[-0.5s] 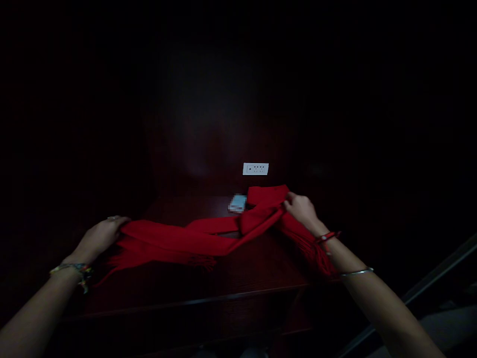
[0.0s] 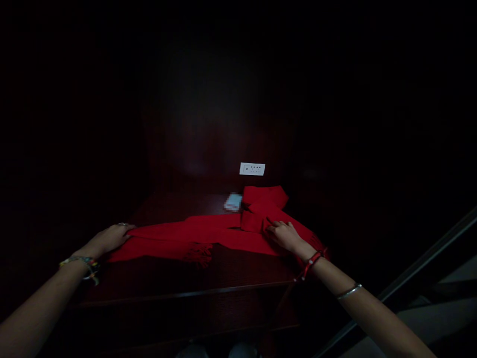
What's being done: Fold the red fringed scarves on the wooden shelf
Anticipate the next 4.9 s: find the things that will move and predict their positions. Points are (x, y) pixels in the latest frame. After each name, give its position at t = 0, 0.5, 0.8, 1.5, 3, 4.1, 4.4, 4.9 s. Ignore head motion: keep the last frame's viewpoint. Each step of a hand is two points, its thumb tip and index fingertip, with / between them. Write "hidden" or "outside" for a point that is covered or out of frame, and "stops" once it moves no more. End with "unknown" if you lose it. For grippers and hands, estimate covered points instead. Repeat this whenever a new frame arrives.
red fringed scarf: (198, 235) (208, 236) (207, 242) (195, 242) (195, 238) (200, 187) (188, 193) (187, 200)
left hand: (131, 234)/(137, 232) (127, 233)/(137, 228) (178, 242)/(188, 222) (266, 231)/(276, 226) (292, 183)/(291, 178) (191, 190)/(194, 187) (177, 192)/(178, 193) (156, 199)/(160, 200)
right hand: (275, 235)/(270, 229) (326, 211)/(316, 209) (305, 205)/(296, 204) (314, 195)/(304, 193) (303, 185)/(300, 173) (331, 153)/(330, 151) (306, 181)/(303, 173) (300, 177)/(301, 176)

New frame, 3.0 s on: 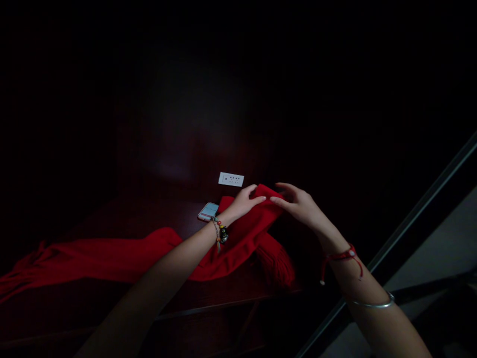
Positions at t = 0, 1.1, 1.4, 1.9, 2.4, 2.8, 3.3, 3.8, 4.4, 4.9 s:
red fringed scarf: (157, 251) (172, 193) (157, 198) (154, 206) (146, 233) (153, 228) (147, 230) (148, 229) (173, 239) (172, 229)
left hand: (265, 196)/(265, 191) (161, 196)/(166, 192) (143, 197)/(145, 198) (113, 203)/(119, 204) (152, 225)/(157, 211) (198, 200)/(202, 189) (194, 165)/(194, 163) (194, 179)/(192, 175) (209, 222)/(213, 217) (178, 215)/(179, 219)
right hand: (273, 198)/(273, 187) (300, 171)/(299, 169) (278, 195)/(276, 187) (274, 191)/(275, 190) unknown

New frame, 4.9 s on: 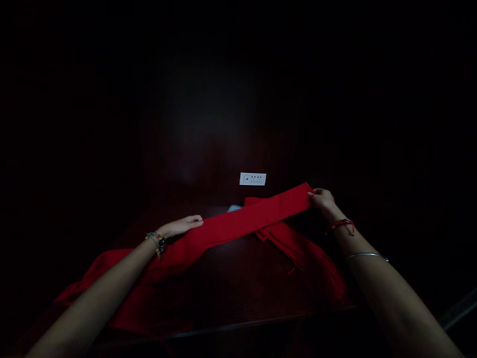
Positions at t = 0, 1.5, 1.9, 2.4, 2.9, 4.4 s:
red fringed scarf: (200, 237) (192, 262) (190, 254) (190, 241) (190, 253) (181, 246)
left hand: (204, 223)/(205, 226) (181, 263)/(178, 265) (167, 260)/(171, 250) (161, 251)/(164, 245) (163, 246)/(161, 244) (132, 239)/(134, 245)
right hand: (307, 193)/(306, 194) (225, 254)/(221, 252) (223, 241)/(217, 231) (231, 228)/(230, 228) (229, 243)/(221, 229) (213, 232)/(211, 235)

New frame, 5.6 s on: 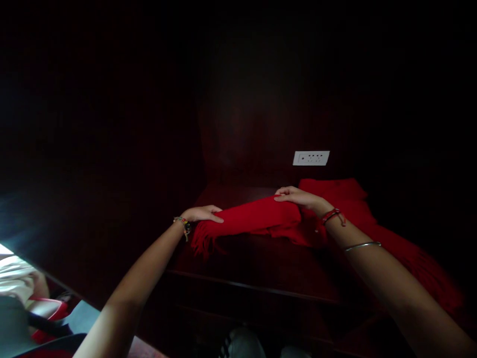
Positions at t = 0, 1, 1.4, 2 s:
red fringed scarf: (252, 218) (245, 213) (242, 220) (240, 221)
left hand: (222, 221)/(225, 220) (204, 195)/(204, 196) (209, 210)/(206, 211) (204, 211)/(202, 212)
right hand: (275, 199)/(276, 201) (269, 204)/(272, 206) (267, 211)/(268, 211) (264, 213)/(264, 212)

